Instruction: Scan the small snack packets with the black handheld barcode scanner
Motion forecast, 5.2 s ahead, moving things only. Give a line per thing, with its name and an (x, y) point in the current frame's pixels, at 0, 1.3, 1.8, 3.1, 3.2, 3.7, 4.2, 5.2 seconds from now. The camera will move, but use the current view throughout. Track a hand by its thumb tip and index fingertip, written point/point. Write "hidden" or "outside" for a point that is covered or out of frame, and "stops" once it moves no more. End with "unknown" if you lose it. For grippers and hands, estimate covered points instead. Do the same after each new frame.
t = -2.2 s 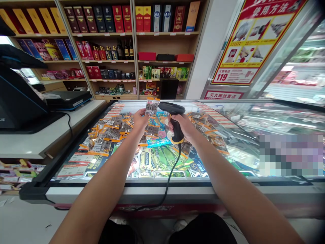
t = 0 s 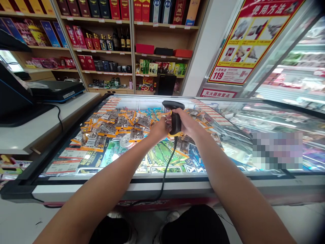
black handheld barcode scanner: hidden (176, 119) (183, 118) (184, 114) (184, 113) (177, 114) (175, 117) (175, 122)
orange-edged snack packet: (168, 120) (143, 97) (138, 106) hidden hidden hidden hidden hidden
orange-edged snack packet: hidden hidden hidden hidden (174, 119) (163, 110) (154, 106) hidden
left hand: (170, 128)/(167, 122) (145, 103)/(140, 97) (137, 110)/(135, 102) (158, 130)/(154, 126) (158, 129)/(155, 125) (160, 112)/(162, 108) (152, 108)/(154, 104) (157, 129)/(158, 121)

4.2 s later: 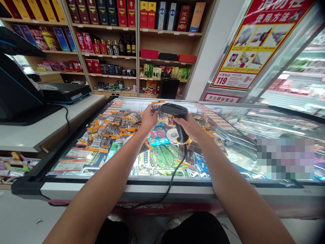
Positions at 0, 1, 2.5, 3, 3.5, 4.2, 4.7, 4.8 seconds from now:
black handheld barcode scanner: (178, 121) (178, 126) (187, 117) (189, 127) (179, 124) (185, 123) stops
orange-edged snack packet: hidden hidden hidden hidden (172, 135) (152, 110) (148, 107) (141, 106)
left hand: (156, 112)/(158, 108) (160, 132)/(162, 124) (143, 107)/(139, 102) (149, 117)/(146, 113) (174, 140)/(169, 131) (152, 107)/(151, 104) (145, 101)/(142, 98) (140, 102)/(132, 94)
right hand: (173, 120)/(173, 121) (172, 122)/(174, 124) (183, 113)/(180, 117) (185, 122)/(187, 129) (175, 120)/(175, 123) (180, 121)/(182, 123) (179, 121)/(181, 124) (180, 119)/(182, 123)

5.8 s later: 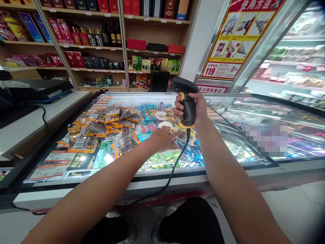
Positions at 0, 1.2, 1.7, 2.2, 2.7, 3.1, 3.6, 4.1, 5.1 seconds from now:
black handheld barcode scanner: (187, 99) (170, 119) (170, 119) (169, 126) (171, 117) (172, 110) (171, 116) (176, 112) (185, 106)
orange-edged snack packet: (180, 141) (142, 115) (143, 114) (116, 104) hidden hidden hidden hidden hidden
left hand: (180, 148)/(180, 132) (144, 105)/(145, 105) (143, 104)/(144, 102) (109, 92)/(111, 87) (130, 99)/(130, 100) (154, 110)/(153, 106) (148, 111)/(148, 107) (146, 122)/(146, 116) (158, 113)/(154, 112)
right hand: (187, 87)/(180, 100) (164, 119)/(167, 122) (164, 118)/(166, 122) (164, 124)/(166, 125) (166, 114)/(168, 114) (168, 107)/(166, 107) (165, 114)/(167, 112) unknown

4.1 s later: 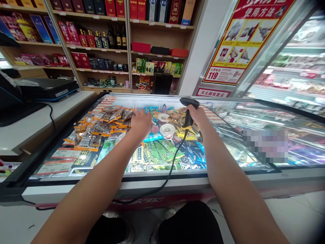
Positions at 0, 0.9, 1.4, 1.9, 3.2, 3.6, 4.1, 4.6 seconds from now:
black handheld barcode scanner: (179, 115) (188, 109) (180, 118) (188, 113) (180, 115) (178, 118) stops
left hand: (149, 124)/(149, 117) (162, 115)/(157, 114) (157, 114)/(151, 117) (151, 122)/(148, 115) (155, 114)/(155, 111) (154, 114)/(154, 111) (147, 120)/(148, 115) (158, 122)/(160, 121)

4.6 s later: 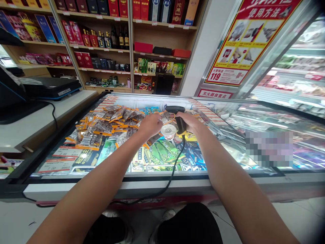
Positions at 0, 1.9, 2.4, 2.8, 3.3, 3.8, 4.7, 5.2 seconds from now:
black handheld barcode scanner: (178, 118) (192, 114) (185, 108) (181, 118) (186, 116) (189, 114) (183, 112) (184, 113)
orange-edged snack packet: hidden hidden (156, 104) (145, 99) hidden hidden hidden hidden
pale yellow-edged snack packet: hidden hidden hidden hidden hidden hidden (170, 124) (147, 97)
left hand: (159, 123)/(162, 121) (158, 118)/(161, 114) (157, 107)/(154, 108) (147, 102)/(144, 103) (145, 114)/(141, 108) (154, 115)/(153, 112) (171, 129)/(168, 117) (145, 98)/(144, 94)
right hand: (173, 116)/(175, 116) (191, 108)/(186, 110) (183, 107)/(179, 106) (175, 118)/(176, 120) unknown

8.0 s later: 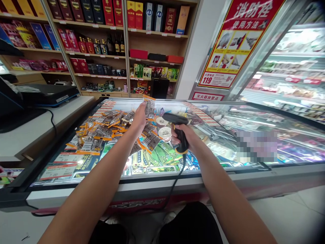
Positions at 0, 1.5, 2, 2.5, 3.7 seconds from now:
black handheld barcode scanner: (179, 129) (179, 165) (179, 165) (179, 165) (130, 118)
left hand: (144, 102)/(151, 102) (130, 124)/(118, 95) (61, 98)/(93, 136) (108, 116)/(117, 141) (134, 118)/(132, 124)
right hand: (175, 126)/(173, 128) (164, 119)/(178, 89) (218, 94)/(191, 129) (167, 124)/(172, 126) (146, 113)/(150, 115)

